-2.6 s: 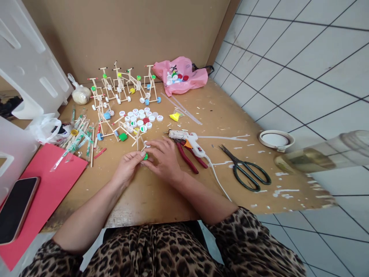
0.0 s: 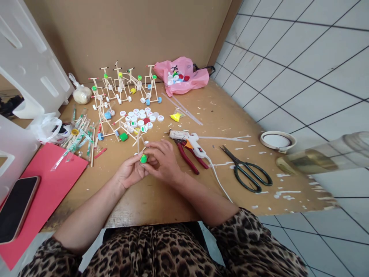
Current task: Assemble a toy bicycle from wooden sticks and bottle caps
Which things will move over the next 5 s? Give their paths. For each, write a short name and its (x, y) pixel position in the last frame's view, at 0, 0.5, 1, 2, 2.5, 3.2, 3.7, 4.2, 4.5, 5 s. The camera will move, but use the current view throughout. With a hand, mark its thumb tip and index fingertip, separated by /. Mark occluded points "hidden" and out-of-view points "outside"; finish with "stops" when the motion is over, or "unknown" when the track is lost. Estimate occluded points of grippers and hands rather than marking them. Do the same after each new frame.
green and yellow clay ball: (144, 158) (145, 155) (147, 154) (150, 152) (150, 156) (149, 156) (148, 154) (144, 155) (147, 154) (149, 156)
left hand: (146, 152)/(148, 154) (144, 148)/(147, 153) (146, 150)/(146, 152) (148, 152)/(144, 146) (150, 157)/(145, 153) (150, 154)/(145, 152) (143, 151)/(146, 150) (151, 156)/(149, 158) (142, 150)/(148, 152) (147, 153)/(148, 154)
right hand: (142, 162)/(142, 154) (145, 158)/(144, 153) (145, 156)/(146, 152) (149, 155)/(149, 153) (148, 159)/(149, 156) (148, 158)/(146, 155) (148, 155)/(149, 153) (146, 157)/(147, 155) stops

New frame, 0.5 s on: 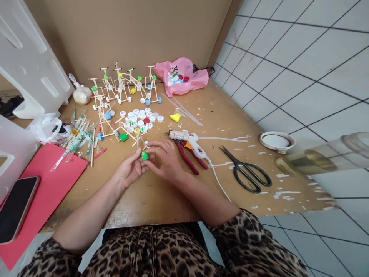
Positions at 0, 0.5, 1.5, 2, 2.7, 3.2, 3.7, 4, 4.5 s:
left hand: (144, 148)/(146, 153) (146, 150)/(146, 153) (148, 153)/(144, 146) (150, 157)/(145, 153) (150, 154)/(145, 153) (143, 151)/(146, 150) (151, 156)/(149, 158) (142, 150)/(148, 153) (147, 153)/(147, 154)

